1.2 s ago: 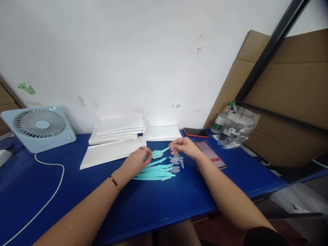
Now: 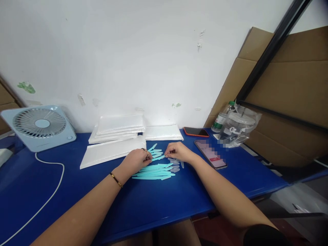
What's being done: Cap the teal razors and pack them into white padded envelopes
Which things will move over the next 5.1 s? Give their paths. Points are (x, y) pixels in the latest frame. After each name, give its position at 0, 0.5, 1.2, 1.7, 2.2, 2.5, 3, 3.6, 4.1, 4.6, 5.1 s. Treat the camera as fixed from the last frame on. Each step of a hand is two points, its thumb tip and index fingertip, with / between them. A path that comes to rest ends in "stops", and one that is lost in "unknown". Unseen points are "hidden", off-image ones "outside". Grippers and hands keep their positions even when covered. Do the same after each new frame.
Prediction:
left hand: (150, 160)/(151, 161) (152, 165)/(152, 164) (154, 161)/(152, 163) (155, 166)/(155, 165) (151, 160)/(146, 166) (149, 159)/(145, 166) (150, 158)/(148, 163) (154, 165)/(152, 166) (154, 160)/(154, 161) (156, 168)/(153, 172) (154, 161)/(153, 164)
right hand: (166, 157)/(164, 157) (173, 161)/(173, 159) (164, 161)/(164, 160) (175, 155)/(174, 153) (173, 157)/(172, 158) (175, 158)/(173, 158) (172, 157)/(169, 159) (175, 161)/(174, 159) (168, 158)/(167, 157) (178, 161)/(175, 161) (170, 160)/(168, 160)

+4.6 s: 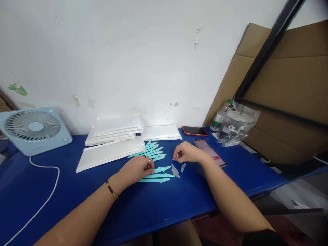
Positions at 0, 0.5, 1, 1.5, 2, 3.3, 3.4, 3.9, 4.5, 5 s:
teal razor: hidden hidden hidden (156, 176) (156, 176) (158, 169) (158, 168) (161, 164) hidden hidden
teal razor: (154, 180) (154, 180) (154, 180) (154, 180) (154, 180) (154, 180) (154, 180) (157, 180) (153, 160) (156, 153)
clear razor cap: (183, 167) (183, 167) (183, 167) (183, 167) (183, 167) (183, 167) (183, 167) (182, 166) (181, 161) (165, 145)
left hand: (154, 169)/(152, 173) (152, 162)/(151, 165) (154, 160)/(153, 162) (153, 169)/(152, 171) (150, 165)/(148, 171) (150, 169)/(149, 171) (151, 169)/(150, 171) (155, 180)/(154, 175) (154, 164)/(153, 167) (154, 159)/(153, 160)
right hand: (177, 161)/(174, 161) (168, 161)/(167, 160) (164, 159)/(162, 160) (174, 168)/(175, 165) (172, 165)/(173, 164) (174, 168)/(174, 167) (171, 168)/(171, 168) (183, 171)/(180, 167) (184, 162)/(182, 161) (169, 141)/(170, 142)

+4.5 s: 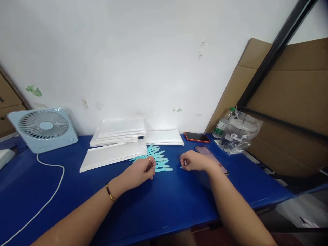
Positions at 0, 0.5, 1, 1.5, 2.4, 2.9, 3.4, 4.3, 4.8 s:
white padded envelope: (113, 154) (113, 154) (113, 154) (113, 154) (113, 154) (113, 154) (113, 154) (113, 155) (122, 149)
bunch of teal razors: (155, 159) (155, 159) (155, 159) (153, 161) (156, 169) (155, 159) (153, 169) (181, 143) (173, 146)
teal razor: (155, 164) (158, 157) (159, 160) hidden hidden hidden hidden hidden hidden
clear razor cap: (182, 167) (168, 149) (162, 157) hidden hidden hidden hidden hidden hidden
left hand: (156, 169)/(155, 171) (157, 163)/(155, 164) (157, 163)/(156, 165) (155, 176)/(148, 152) (155, 172)/(156, 167) (164, 162)/(161, 166) unknown
right hand: (185, 168)/(184, 167) (172, 146)/(173, 147) (167, 153)/(168, 153) (165, 177)/(152, 147) (165, 173)/(160, 168) (148, 146)/(149, 151) (144, 154)/(152, 162) (172, 135)/(174, 135) unknown

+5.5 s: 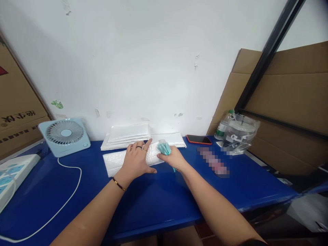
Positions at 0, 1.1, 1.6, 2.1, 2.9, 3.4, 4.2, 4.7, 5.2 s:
white padded envelope: (134, 159) (139, 166) (136, 170) (145, 173) (141, 177) (143, 177) (155, 185) (153, 180) (128, 123)
bunch of teal razors: (166, 152) (169, 147) (165, 158) (161, 192) (161, 192) hidden hidden hidden hidden
left hand: (155, 168)/(150, 141) (157, 158)/(157, 152) (157, 163)/(157, 156) (150, 195)/(168, 176) (158, 220)/(162, 210) (153, 217)/(153, 202) (156, 204)/(156, 205) (154, 191)/(150, 187) (113, 133)/(104, 126)
right hand: (158, 156)/(163, 156) (159, 147)/(159, 142) (163, 144)/(157, 143) (175, 181)/(164, 167) (159, 199)/(148, 179) (153, 198)/(153, 183) (172, 202)/(171, 200) (166, 204)/(159, 200) (148, 124)/(148, 125)

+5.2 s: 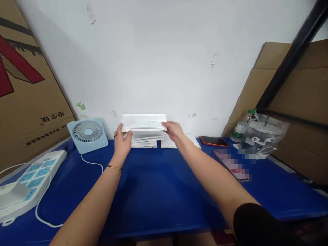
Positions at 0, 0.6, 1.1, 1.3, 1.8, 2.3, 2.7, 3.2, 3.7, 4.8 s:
white padded envelope: (179, 140) (178, 140) (175, 162) (178, 165) (188, 168) (187, 167) (179, 159) (146, 155) (133, 153) (131, 156)
bunch of teal razors: hidden hidden hidden hidden hidden hidden (205, 175) (181, 171) (173, 179) (180, 180)
left hand: (131, 133)/(123, 125) (138, 136)/(127, 129) (159, 155)/(158, 154) (157, 149)/(155, 145) (180, 182)/(175, 154) (168, 170)/(178, 157) (161, 151)/(173, 145) (135, 147)/(140, 135) (110, 158)/(124, 140) (177, 159)/(175, 161)
right hand: (163, 124)/(163, 125) (187, 145)/(180, 137) (192, 169)/(183, 159) (194, 172)/(189, 151) (198, 153)/(194, 148) (200, 151)/(195, 150) (199, 157)/(193, 153) (192, 179)/(184, 164) (188, 185)/(178, 170) (189, 160)/(188, 160)

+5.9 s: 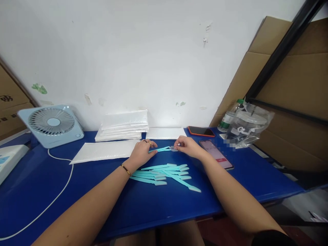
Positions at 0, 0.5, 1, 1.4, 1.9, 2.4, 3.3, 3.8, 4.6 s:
teal razor: hidden (163, 163) (162, 150) (163, 150) hidden hidden hidden hidden hidden
teal razor: hidden hidden (169, 166) (167, 161) (161, 151) (163, 152) hidden hidden hidden
teal razor: hidden hidden (172, 169) (172, 169) (172, 169) (167, 162) hidden hidden hidden
teal razor: hidden hidden hidden hidden hidden hidden (166, 158) (154, 157) (154, 157)
teal razor: hidden hidden hidden hidden hidden hidden (147, 170) (139, 173) (158, 150)
left hand: (157, 152)/(157, 149) (161, 164)/(157, 165) (157, 150)/(155, 151) (163, 160)/(160, 161) (155, 151)/(154, 152) (163, 161)/(160, 163) (159, 160)/(155, 161) (140, 174)/(140, 172) (157, 152)/(156, 152)
right hand: (175, 150)/(175, 149) (170, 163)/(171, 162) (178, 151)/(178, 151) (176, 160)/(177, 160) (178, 151)/(179, 150) (177, 161)/(177, 161) (179, 157)/(177, 158) (178, 155)/(177, 153) (173, 148)/(174, 150)

